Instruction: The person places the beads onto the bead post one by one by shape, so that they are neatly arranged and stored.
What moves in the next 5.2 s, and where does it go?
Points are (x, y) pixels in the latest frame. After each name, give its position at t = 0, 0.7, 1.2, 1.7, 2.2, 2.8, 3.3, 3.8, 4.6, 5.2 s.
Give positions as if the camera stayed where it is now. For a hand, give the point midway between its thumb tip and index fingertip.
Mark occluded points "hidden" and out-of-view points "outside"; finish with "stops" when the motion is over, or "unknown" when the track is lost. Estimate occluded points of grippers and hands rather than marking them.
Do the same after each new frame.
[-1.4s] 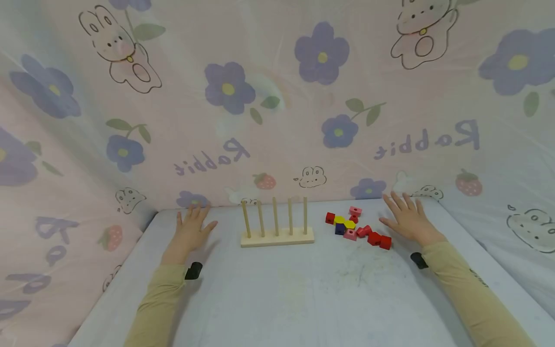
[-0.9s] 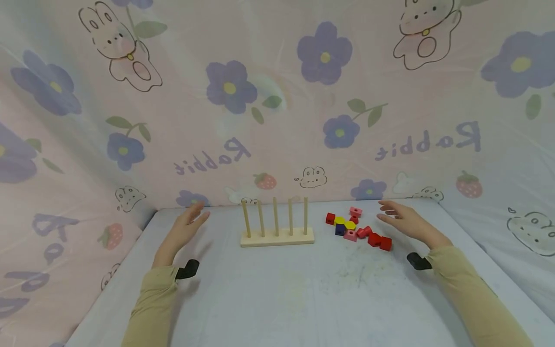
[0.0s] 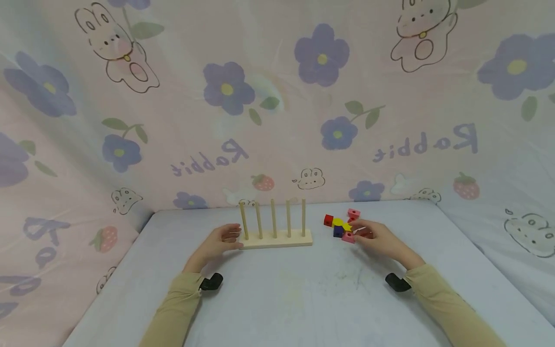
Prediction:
pink wooden bead: (349, 237) (348, 237) (347, 241) (346, 243) (338, 215) (278, 200) (252, 204) (248, 210) (252, 234) (253, 242)
left hand: (242, 236) (248, 243) (252, 246) stops
right hand: (355, 234) (351, 238) (349, 244) (348, 244) (341, 215) (282, 198) (254, 203) (250, 208) (256, 232) (261, 238)

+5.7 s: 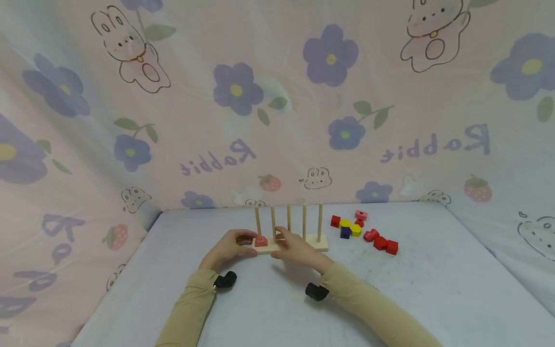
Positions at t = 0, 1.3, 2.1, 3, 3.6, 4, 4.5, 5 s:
pink wooden bead: (362, 214) (362, 214) (361, 212) (366, 204) (332, 197) (297, 201) (273, 201) (261, 200)
right hand: (275, 242) (358, 206) (361, 212) (366, 202) (335, 197) (300, 202) (274, 203) (262, 201)

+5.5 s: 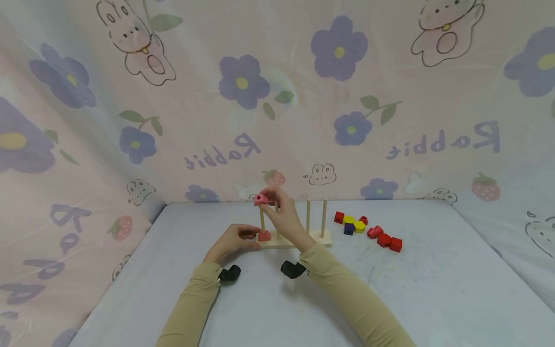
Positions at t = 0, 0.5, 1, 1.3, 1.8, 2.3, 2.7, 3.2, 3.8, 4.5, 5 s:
pink wooden bead: (261, 200) (260, 201) (263, 221) (263, 230) stops
right hand: (263, 200) (263, 200) (265, 221) (267, 231) (270, 233) (279, 238) (303, 241) (341, 234) (355, 228) (355, 233) (356, 227)

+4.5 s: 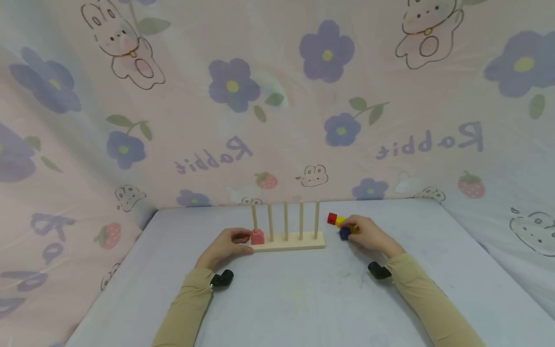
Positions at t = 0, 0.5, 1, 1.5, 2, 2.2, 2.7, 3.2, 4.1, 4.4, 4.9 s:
dark blue cube bead: (345, 233) (344, 227) (341, 209) (325, 187) (286, 188) (274, 194) (270, 200) (269, 212) (271, 236) stops
right hand: (348, 233) (348, 227) (346, 209) (329, 189) (290, 190) (278, 194) (272, 201) (273, 210) (277, 236) (279, 236) (293, 239)

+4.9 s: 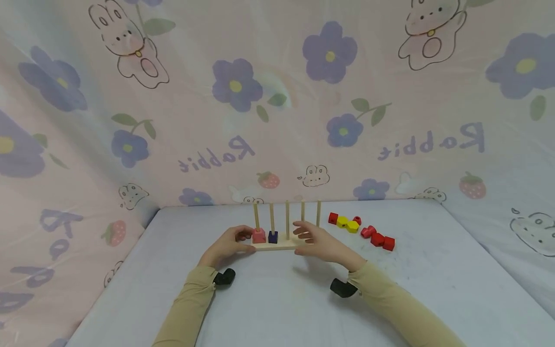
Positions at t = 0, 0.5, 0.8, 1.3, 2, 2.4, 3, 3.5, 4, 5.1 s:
red cube bead: (333, 218) (333, 218) (333, 218) (333, 218) (334, 220) (333, 215) (311, 178) (271, 199) (271, 206) (272, 231)
right hand: (295, 239) (328, 236) (336, 224) (335, 218) (337, 222) (334, 215) (313, 179) (273, 198) (273, 204) (279, 231)

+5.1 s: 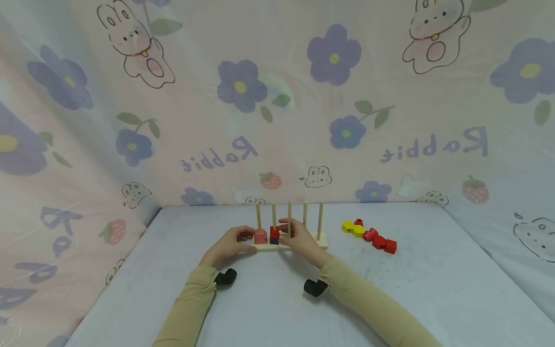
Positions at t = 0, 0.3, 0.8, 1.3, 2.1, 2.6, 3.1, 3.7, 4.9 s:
red cube bead: (390, 247) (390, 247) (390, 247) (390, 247) (391, 244) (392, 242) (370, 210) (304, 190) (272, 200)
right hand: (281, 232) (291, 235) (331, 241) (382, 238) (391, 247) (394, 244) (373, 212) (306, 191) (274, 201)

